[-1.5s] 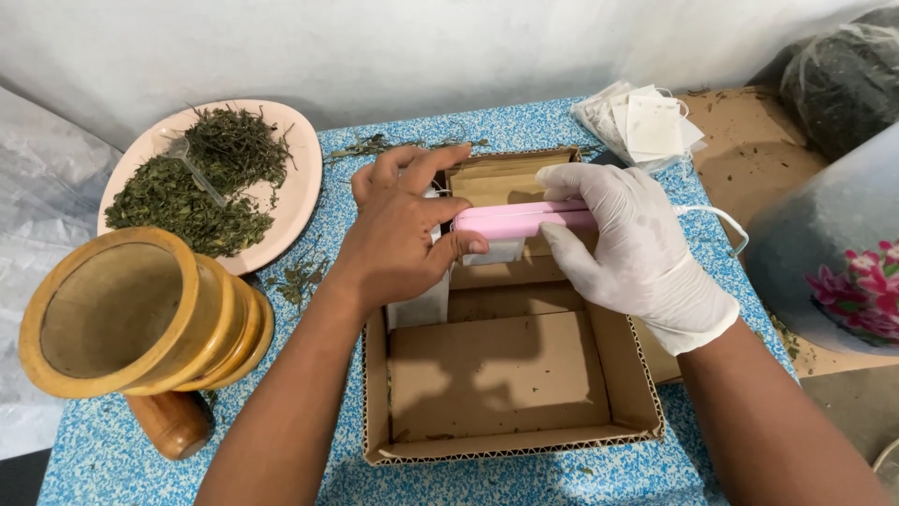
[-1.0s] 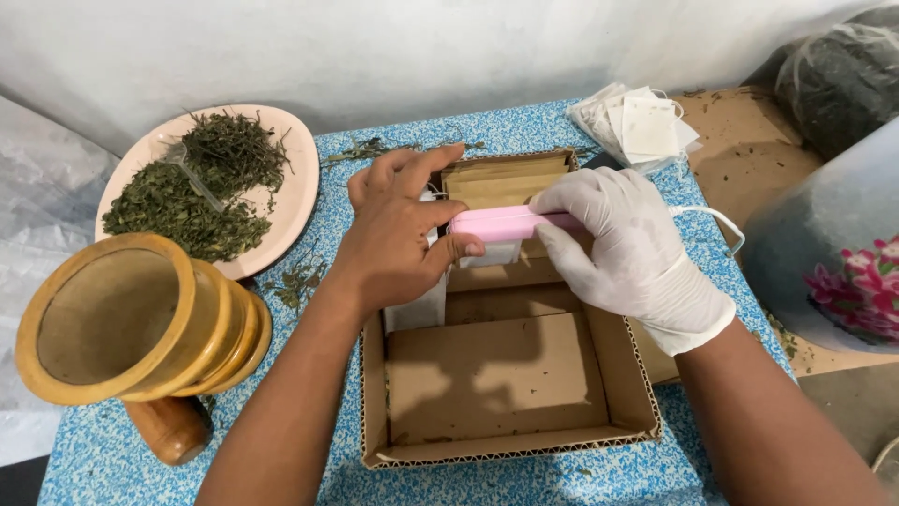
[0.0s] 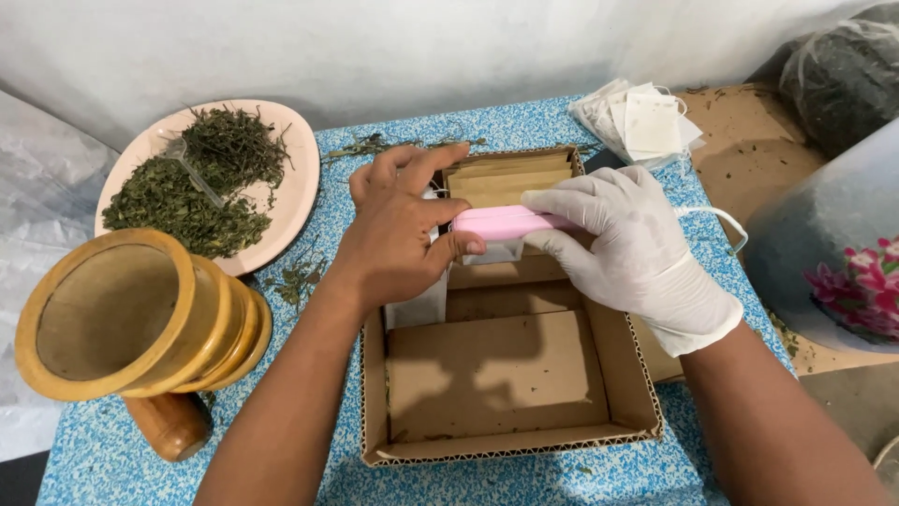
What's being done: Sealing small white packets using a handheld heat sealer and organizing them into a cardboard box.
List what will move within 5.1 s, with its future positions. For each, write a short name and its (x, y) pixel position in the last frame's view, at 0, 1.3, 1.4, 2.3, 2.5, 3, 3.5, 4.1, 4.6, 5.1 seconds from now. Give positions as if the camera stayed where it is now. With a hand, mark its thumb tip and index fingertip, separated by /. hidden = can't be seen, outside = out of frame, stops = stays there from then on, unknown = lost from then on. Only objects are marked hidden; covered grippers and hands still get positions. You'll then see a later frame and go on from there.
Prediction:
pink handheld heat sealer: (523, 221) (521, 219) (521, 219) (522, 218) (522, 217) (524, 215) (541, 199) (747, 224) (779, 285) (738, 290)
left hand: (485, 238)/(471, 232) (481, 231)/(471, 225) (480, 232)/(473, 223) (479, 233)/(470, 223) (479, 234)/(469, 225) (482, 236)/(469, 201) (476, 221)/(473, 136) (646, 216)/(677, 155) (695, 273)/(742, 226) (650, 310)/(653, 234)
right hand: (527, 234)/(529, 198) (530, 225)/(530, 196) (531, 225)/(531, 198) (525, 230)/(527, 189) (524, 231)/(525, 190) (524, 232)/(527, 182) (538, 221)/(550, 159) (696, 251)/(740, 188) (734, 310)/(782, 267) (699, 315)/(751, 278)

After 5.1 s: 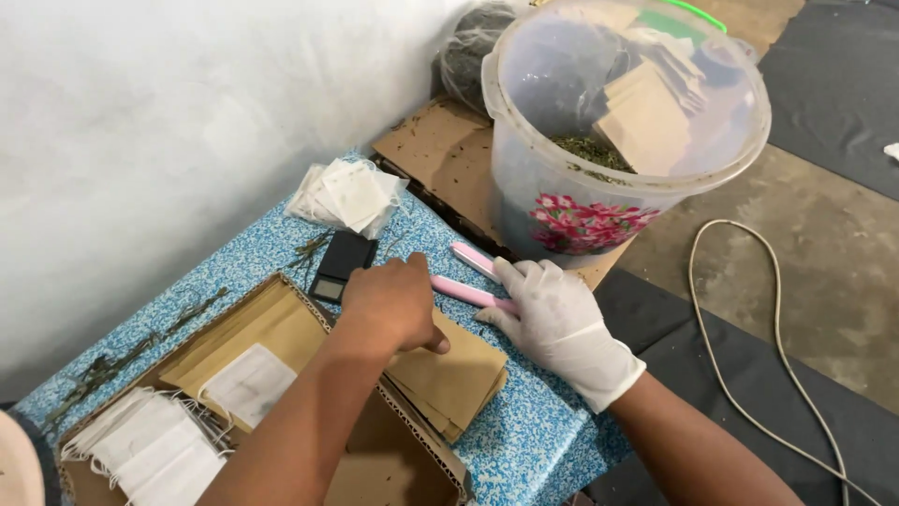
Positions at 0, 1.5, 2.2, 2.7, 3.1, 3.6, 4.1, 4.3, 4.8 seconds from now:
pink handheld heat sealer: (489, 290) hidden (466, 312) stops
brown paper pouch: (447, 371) (206, 374) (162, 424) (169, 425) (160, 427) (167, 481) (109, 459) (127, 446) (161, 430)
left hand: (445, 346)/(414, 278) (207, 409)/(123, 361) (237, 445)/(125, 359) (245, 427)/(127, 375) (257, 429)/(107, 376) (148, 451)/(78, 403) (52, 477)/outside (136, 462)/outside (235, 435)/(118, 381)
right hand: (485, 319)/(499, 266) (275, 324)/(248, 263) (205, 391)/(150, 332) (212, 385)/(177, 326) (210, 384)/(183, 316) (199, 402)/(169, 319) (204, 390)/(173, 325) (210, 363)/(184, 310) (206, 381)/(186, 308)

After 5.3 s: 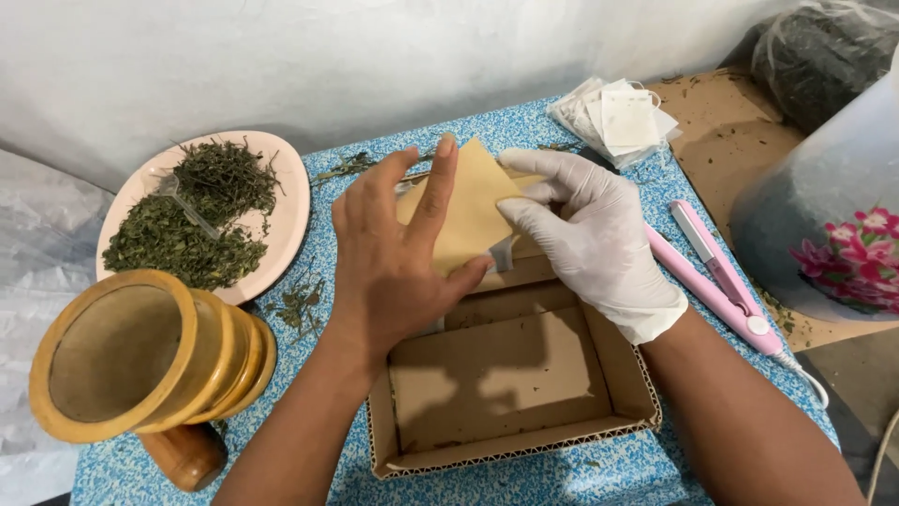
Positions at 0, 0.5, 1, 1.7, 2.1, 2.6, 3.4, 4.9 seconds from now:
brown paper pouch: (464, 208) (460, 200) (457, 200) (457, 206) (453, 203) (449, 199) (437, 168) (430, 173)
left hand: (489, 252)/(449, 151) (482, 244)/(445, 146) (482, 240)/(444, 156) (490, 251)/(447, 160) (486, 257)/(457, 168) (483, 238)/(445, 155) (468, 216)/(409, 104) (468, 228)/(405, 118)
right hand: (503, 204)/(503, 157) (509, 198)/(504, 151) (496, 211)/(488, 167) (500, 198)/(492, 151) (504, 196)/(492, 154) (507, 177)/(499, 145) (458, 168)/(459, 136) (462, 183)/(462, 154)

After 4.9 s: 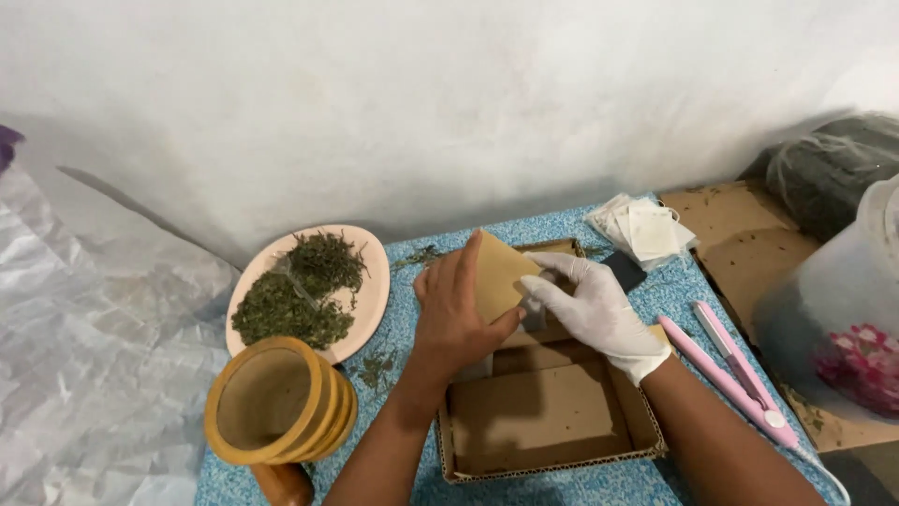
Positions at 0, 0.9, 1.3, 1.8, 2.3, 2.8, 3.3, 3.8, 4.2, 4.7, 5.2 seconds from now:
brown paper pouch: (494, 274) (499, 281) (507, 288) (508, 289) (512, 294) (507, 290) (505, 289) stops
left hand: (521, 316)/(478, 234) (523, 321)/(485, 238) (522, 330)/(510, 246) (524, 331)/(526, 256) (524, 337)/(526, 259) (520, 325)/(519, 256) (520, 327)/(520, 257) (521, 325)/(512, 245) (519, 327)/(514, 249) stops
right hand: (519, 284)/(519, 262) (508, 286)/(513, 258) (524, 285)/(519, 247) (529, 290)/(523, 245) (533, 278)/(524, 247) (527, 287)/(516, 247) (528, 287)/(516, 243) (527, 285)/(516, 245) (536, 283)/(518, 243) stops

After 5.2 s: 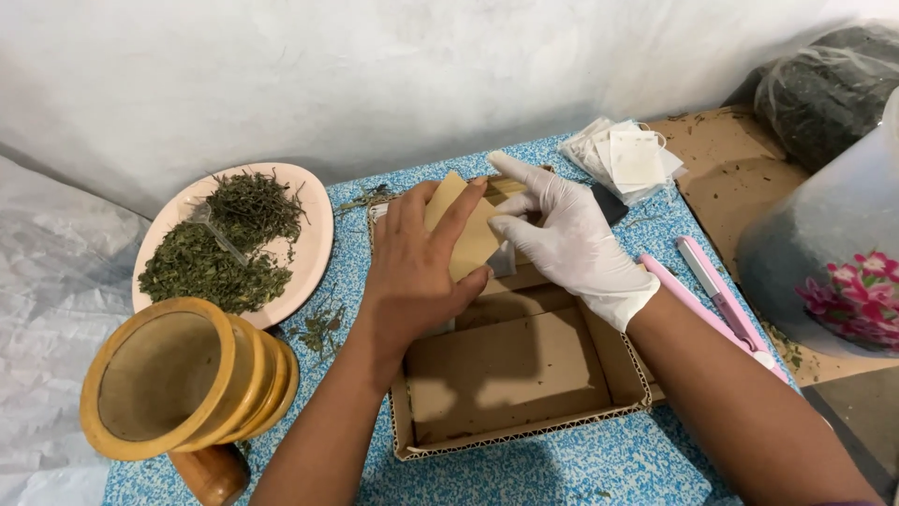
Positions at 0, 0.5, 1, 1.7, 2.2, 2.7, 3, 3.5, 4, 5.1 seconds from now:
left hand: (487, 271)/(481, 183) (485, 262)/(475, 171) (486, 266)/(485, 183) (495, 276)/(494, 201) (488, 273)/(478, 200) (492, 277)/(484, 203) (488, 278)/(479, 190) (478, 265)/(458, 187) stops
right hand: (497, 230)/(485, 163) (486, 218)/(485, 155) (491, 225)/(481, 164) (491, 226)/(482, 166) (489, 220)/(497, 140) (478, 235)/(479, 150) (489, 217)/(493, 145) (491, 216)/(509, 126) (494, 222)/(510, 123) (487, 230)/(490, 138)

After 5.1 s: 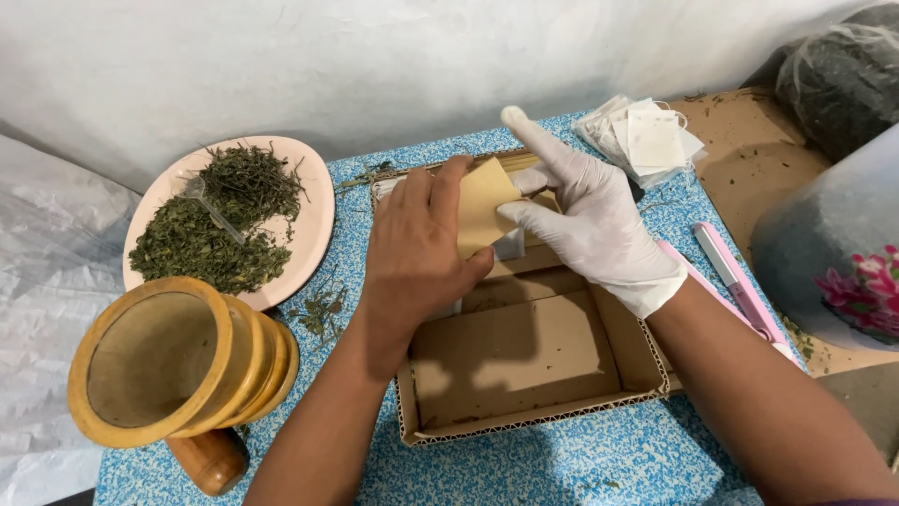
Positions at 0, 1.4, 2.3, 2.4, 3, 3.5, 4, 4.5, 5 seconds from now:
left hand: (495, 250)/(466, 162) (496, 258)/(476, 165) (473, 243)/(484, 146) (475, 245)/(484, 148) (509, 233)/(509, 161) (487, 244)/(507, 170) (496, 243)/(491, 163) (504, 244)/(471, 149) (503, 251)/(464, 150)
right hand: (502, 211)/(509, 111) (509, 201)/(505, 129) (514, 194)/(522, 109) (515, 192)/(520, 113) (512, 200)/(522, 103) (533, 212)/(517, 110) (505, 208)/(506, 122) (505, 205)/(520, 104) (510, 198)/(519, 115)

